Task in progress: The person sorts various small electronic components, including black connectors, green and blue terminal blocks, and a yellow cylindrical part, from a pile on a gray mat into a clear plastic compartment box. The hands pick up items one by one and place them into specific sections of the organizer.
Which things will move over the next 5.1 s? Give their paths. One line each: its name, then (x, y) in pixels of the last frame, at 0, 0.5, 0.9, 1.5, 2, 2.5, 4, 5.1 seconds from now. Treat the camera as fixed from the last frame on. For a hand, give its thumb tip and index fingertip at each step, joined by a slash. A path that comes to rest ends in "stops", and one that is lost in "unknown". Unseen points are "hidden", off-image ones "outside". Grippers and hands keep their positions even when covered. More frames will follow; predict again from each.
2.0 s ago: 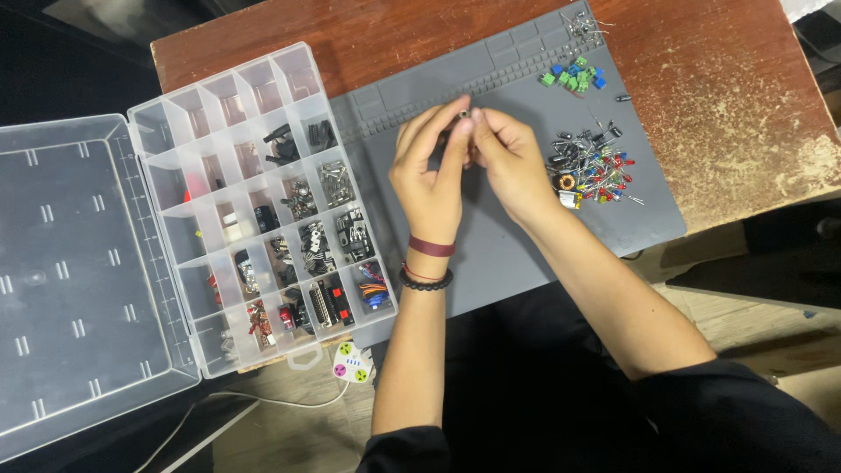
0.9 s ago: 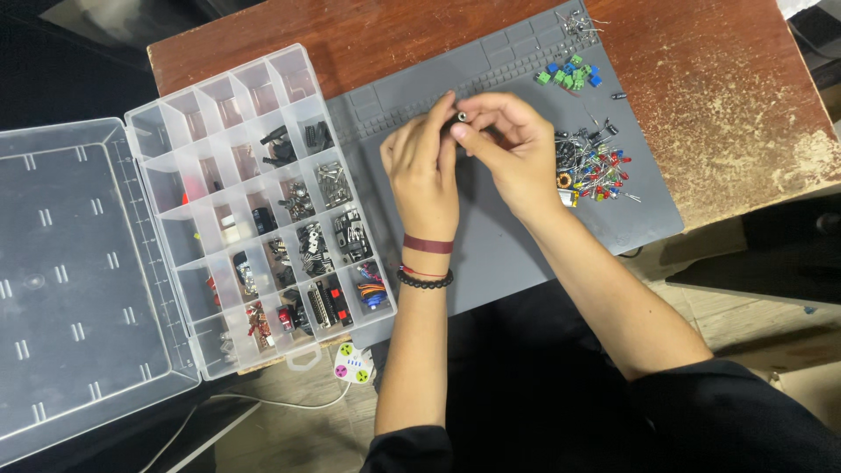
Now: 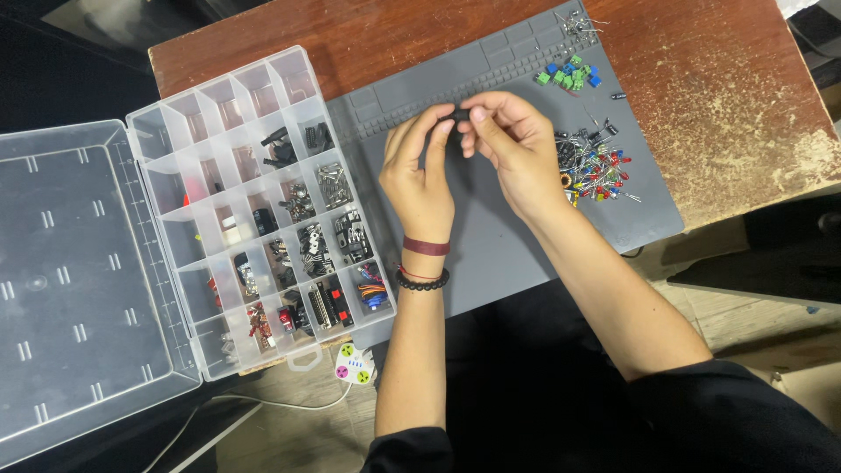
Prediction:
left hand: (445, 120)/(449, 107) (444, 121)/(440, 102) (436, 118)/(439, 101) (436, 122)/(440, 106) (455, 135)/(464, 109) (435, 124)/(441, 100) (454, 125)/(463, 114) (450, 123)/(436, 99)
right hand: (475, 110)/(464, 104) (465, 119)/(465, 96) (463, 122)/(460, 108) (450, 138)/(453, 105) (466, 120)/(474, 105) (466, 118)/(464, 131) (484, 104)/(479, 117) (463, 122)/(459, 107)

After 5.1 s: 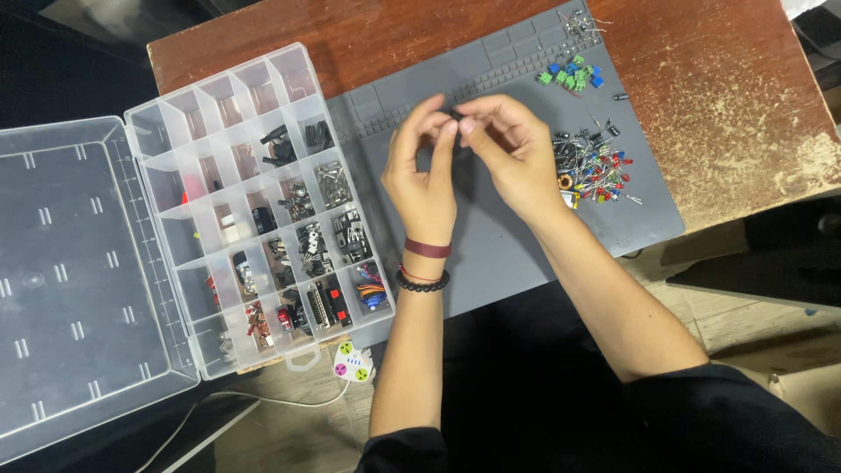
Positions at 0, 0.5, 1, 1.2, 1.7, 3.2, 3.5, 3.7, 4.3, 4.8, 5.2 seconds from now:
black barrel plug connector: (455, 116) (479, 110) (462, 109) (481, 105) (477, 115) (414, 119) (359, 163) (271, 135) stops
left hand: (451, 124)/(437, 100) (477, 129)/(465, 98) (451, 127)/(449, 102) (461, 138)/(468, 100) (453, 133)/(470, 104) (460, 142)/(456, 127) (453, 135)/(450, 104) (459, 136)/(456, 106) (473, 145)/(461, 106) (455, 139)/(460, 117) (456, 139)/(461, 117)
right hand: (464, 123)/(460, 107) (494, 101)/(486, 101) (463, 123)/(461, 88) (463, 125)/(465, 82) (462, 126)/(468, 96) (380, 114)/(403, 110) (301, 189)/(320, 186) (280, 183)/(269, 160) (327, 214)/(319, 202) (602, 107)/(604, 93) (579, 107)/(587, 95)

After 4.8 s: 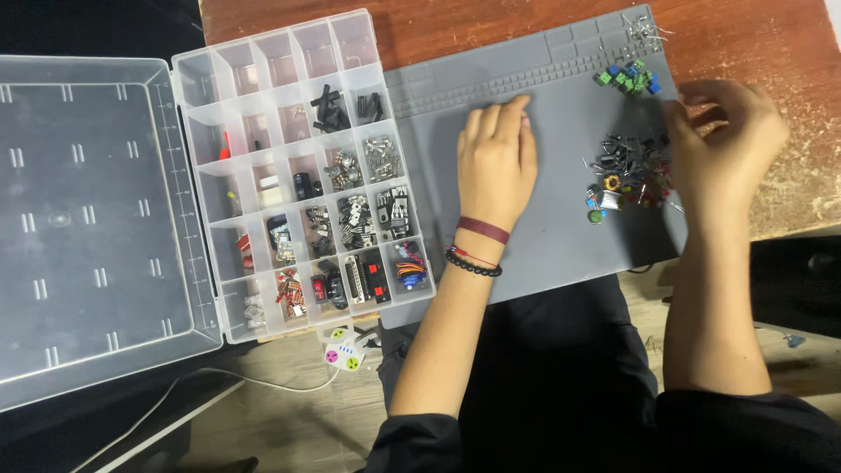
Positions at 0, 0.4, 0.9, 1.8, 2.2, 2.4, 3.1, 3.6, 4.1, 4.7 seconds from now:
left hand: (521, 121)/(529, 99) (522, 122)/(529, 100) (524, 118)/(531, 100) (488, 101)/(498, 94) (495, 100)/(501, 94) (495, 101)/(502, 94) (498, 101)/(505, 97) (491, 100)/(498, 99) (498, 103)/(503, 102) (490, 102)/(494, 100)
right hand: (668, 108)/(674, 94) (638, 108)/(650, 96) (637, 109)/(638, 104) (531, 83)/(519, 103) (540, 74)/(526, 111) (540, 75)/(530, 91) (517, 90)/(528, 101) (552, 72)/(529, 83) (518, 88)/(528, 105) (512, 96)/(517, 96)

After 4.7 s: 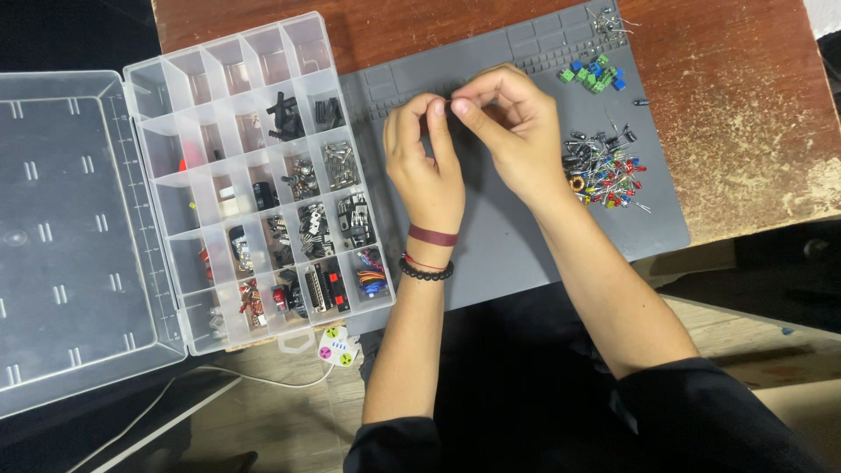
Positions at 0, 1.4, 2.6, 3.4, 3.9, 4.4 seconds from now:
short thin red wire: (448, 101) (460, 108) (456, 104) (450, 103) (463, 93) (478, 91)
left hand: (434, 109)/(441, 106) (441, 111)/(449, 114) (441, 110)/(448, 112) (436, 110)/(442, 109) (444, 112)/(454, 108) (461, 111)/(463, 110)
right hand: (456, 102)/(461, 102) (486, 84)/(464, 105) (465, 92)/(478, 117) (457, 103)/(457, 98) (481, 78)/(475, 104) (498, 75)/(493, 97)

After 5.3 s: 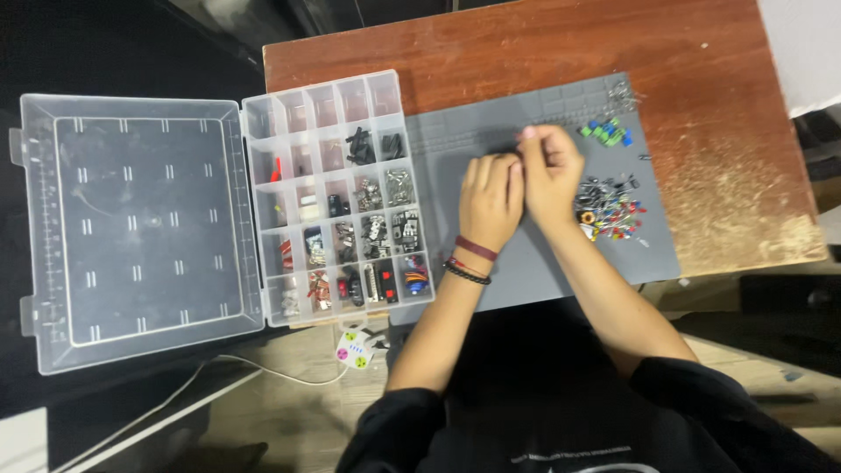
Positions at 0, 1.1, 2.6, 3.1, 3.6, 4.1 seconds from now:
short thin red wire: (520, 139) (405, 267) hidden hidden hidden hidden
green terminal block: (585, 130) (585, 130) (566, 153) (533, 154) (510, 174) (495, 179)
left hand: (519, 163)/(520, 162) (524, 172)/(527, 172) (520, 170)/(528, 172) (503, 161)/(512, 155) (501, 188)/(499, 169) (490, 186)/(494, 173)
right hand: (530, 130)/(520, 137) (413, 271)/(413, 264) (561, 157)/(561, 144) (538, 157)/(534, 148) (512, 172)/(505, 158) (501, 182)/(498, 169)

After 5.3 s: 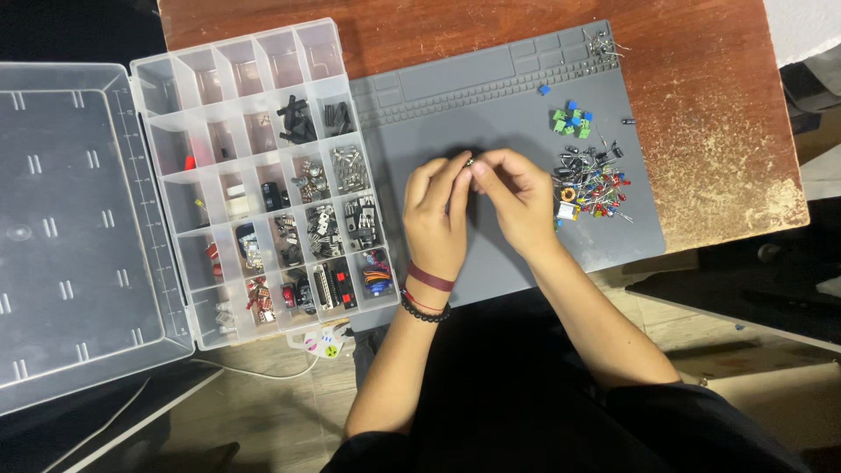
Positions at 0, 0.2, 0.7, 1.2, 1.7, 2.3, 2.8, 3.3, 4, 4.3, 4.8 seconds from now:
right hand: (477, 163)/(472, 169) (481, 159)/(471, 175) (484, 158)/(474, 148) (472, 167)/(466, 149) (482, 156)/(475, 145) (483, 165)/(477, 152) (472, 166)/(478, 149) (467, 173)/(466, 152) (478, 161)/(479, 165) (501, 152)/(479, 164) (484, 162)/(488, 149)

